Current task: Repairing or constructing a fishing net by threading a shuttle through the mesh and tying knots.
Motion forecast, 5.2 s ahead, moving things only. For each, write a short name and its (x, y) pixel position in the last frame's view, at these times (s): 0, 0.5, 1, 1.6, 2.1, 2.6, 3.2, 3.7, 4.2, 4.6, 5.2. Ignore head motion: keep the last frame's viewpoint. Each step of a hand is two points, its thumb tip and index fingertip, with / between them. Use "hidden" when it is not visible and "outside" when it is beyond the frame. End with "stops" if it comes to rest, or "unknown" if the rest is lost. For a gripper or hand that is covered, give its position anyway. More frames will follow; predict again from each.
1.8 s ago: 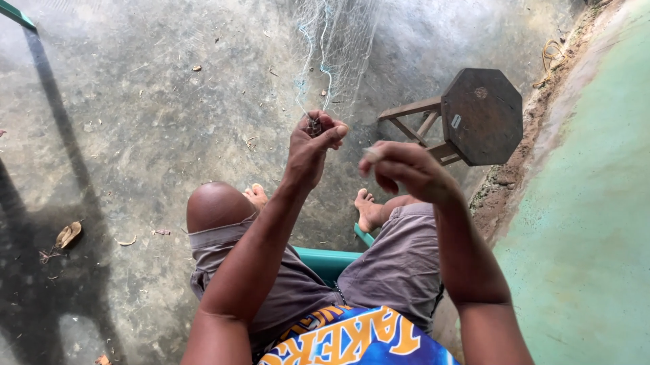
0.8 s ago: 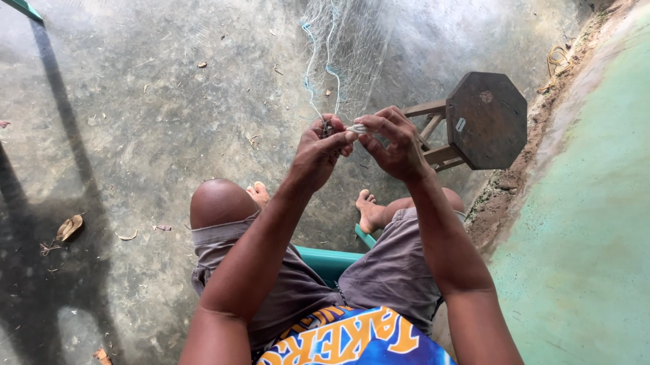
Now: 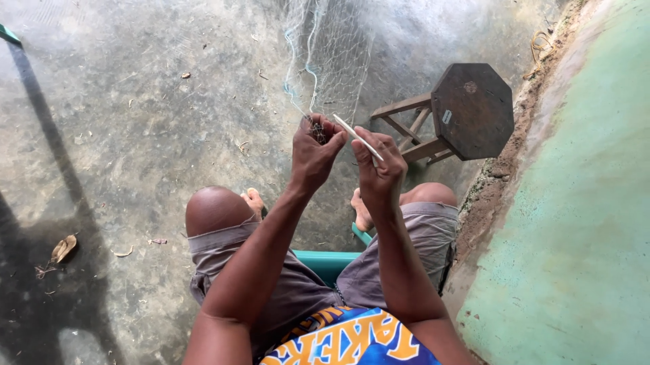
fishing net with blue cord and sinkers: (317, 59) (320, 61) (329, 63) (320, 67) (315, 67) (328, 67) (323, 69) (325, 70) (329, 69) (318, 69) (311, 67)
white netting shuttle: (357, 138) (365, 141) (376, 135) (456, 167) (413, 181) (382, 180) (378, 158) (414, 135) (373, 128) (418, 117) (410, 123)
left hand: (348, 131)/(332, 126) (351, 133)/(341, 126) (353, 130)/(342, 112) (342, 124)/(326, 113) (329, 126)/(313, 114) (330, 130)/(318, 118) (335, 131)/(322, 119) (333, 131)/(321, 119) (333, 133)/(322, 120) (334, 130)/(320, 115) (329, 132)/(316, 121)
right hand: (356, 140)/(357, 129) (368, 149)/(375, 142) (381, 136)/(381, 122) (489, 167)/(471, 157) (392, 178)/(382, 173) (356, 181)/(350, 179) (353, 157)/(350, 160) (381, 135)/(374, 137) (349, 132)/(352, 123) (387, 136)/(383, 119) (388, 123)/(374, 107)

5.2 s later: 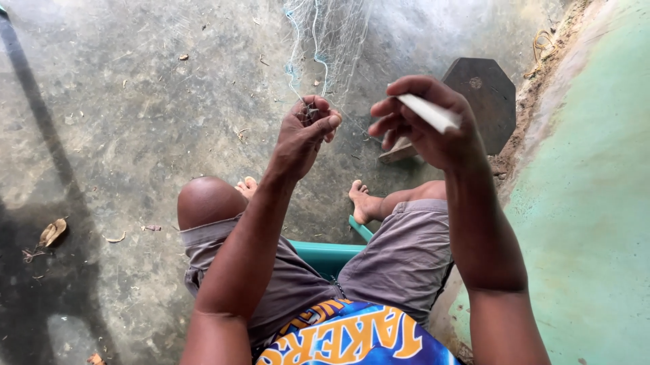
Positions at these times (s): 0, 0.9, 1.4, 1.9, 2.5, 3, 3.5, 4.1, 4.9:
white netting shuttle: (427, 113) (345, 88) (329, 86) (337, 106) (354, 116) (410, 111) (426, 146) (431, 186) (352, 114)
left hand: (338, 120)/(325, 108) (342, 120)/(326, 110) (346, 121)/(331, 112) (345, 119)/(329, 107) (346, 119)/(329, 106) (333, 108)/(315, 98) (328, 108)/(310, 100) (334, 113)/(313, 103) (341, 118)/(324, 106)
right hand: (404, 111)/(390, 94) (343, 111)/(346, 108) (339, 109)/(344, 110) (362, 135)/(367, 90) (376, 142)/(378, 135) (410, 146)/(412, 140) (446, 183)/(440, 152) (439, 172)/(427, 164) (354, 112)/(352, 112)

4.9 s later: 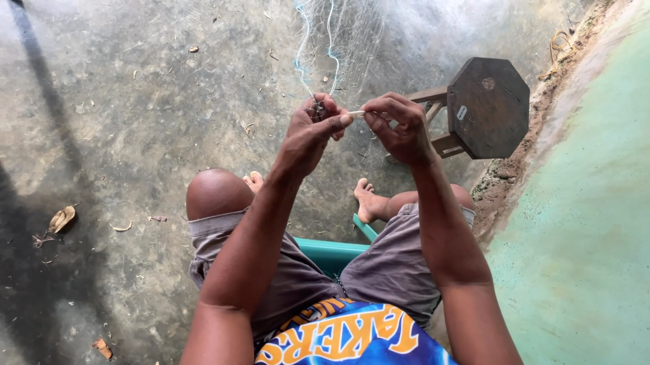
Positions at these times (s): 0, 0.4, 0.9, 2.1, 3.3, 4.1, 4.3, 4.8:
fishing net with blue cord and sinkers: (333, 49) (333, 48) (334, 44) (342, 71) (336, 47) outside outside (427, 18)
white netting shuttle: (362, 114) (356, 112) (406, 132) (348, 267) (448, 258) (516, 261) (508, 255) (430, 175)
left hand: (350, 117)/(333, 104) (353, 121)/(337, 107) (356, 116)/(338, 105) (349, 156)/(335, 139) (330, 124)/(330, 122) (369, 146)/(362, 129) (369, 144)/(363, 127) (373, 123)/(351, 104)
right hand: (363, 112)/(361, 112) (357, 109)/(358, 107) (413, 137)/(400, 118) (334, 258)/(325, 258) (413, 266)/(400, 266) (490, 260)/(479, 264) (480, 255)/(469, 258) (444, 162)/(434, 154)

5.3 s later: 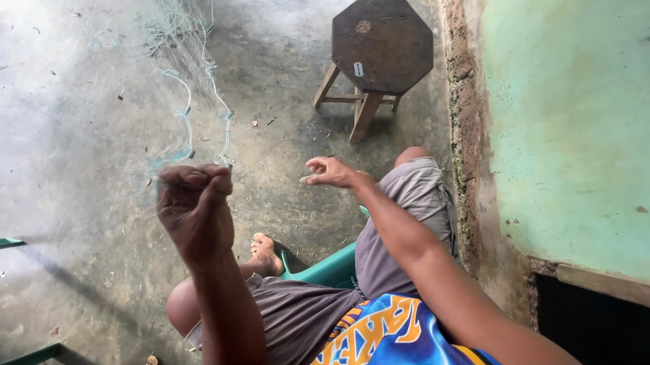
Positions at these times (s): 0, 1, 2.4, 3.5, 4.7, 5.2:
fishing net with blue cord and sinkers: (193, 71) (146, 87) (153, 123) (154, 123) (148, 148) (90, 151)
white netting shuttle: (309, 178) hidden hidden hidden hidden (401, 121)
small metal nail clipper: (359, 70) (343, 78) (203, 174) (263, 111) (370, 75) (370, 75)
left hand: (226, 175)/(199, 183) (216, 163)/(198, 168) (220, 174)/(203, 176) (211, 177)/(197, 179) (167, 246)/(157, 220) (165, 216)/(136, 204)
right hand: (307, 186)/(306, 167) (348, 79)/(347, 78) (216, 172)/(217, 164) (276, 109)/(280, 103) (264, 214)/(261, 217) (410, 124)/(395, 97)

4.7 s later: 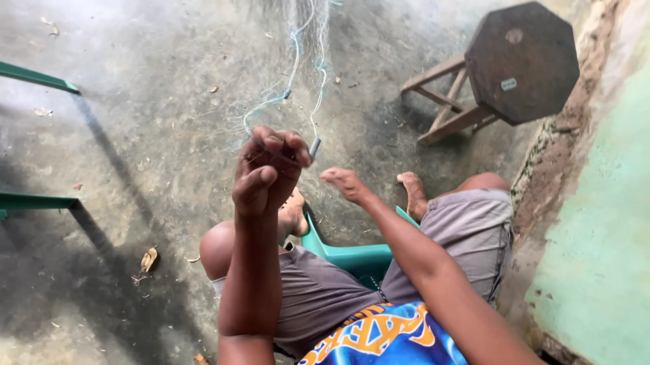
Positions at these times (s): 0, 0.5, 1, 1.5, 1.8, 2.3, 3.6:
fishing net with blue cord and sinkers: (303, 69) (242, 43) (234, 59) (256, 69) (272, 69) (304, 70) (275, 67)
white netting shuttle: hidden (578, 164) (630, 264) (356, 170) (336, 164) (355, 177) (339, 145)
left hand: (274, 176)/(273, 145) (274, 143)/(252, 118) (261, 164)/(252, 160) (263, 158)/(272, 150) (289, 154)/(286, 148) (287, 139)/(288, 135) (269, 149)/(268, 147)
right hand: (324, 175)/(319, 176) (594, 174)/(584, 135) outside/(637, 270) (340, 180)/(336, 142) (321, 166)/(318, 164) (338, 176)/(336, 174) (338, 151)/(345, 135)

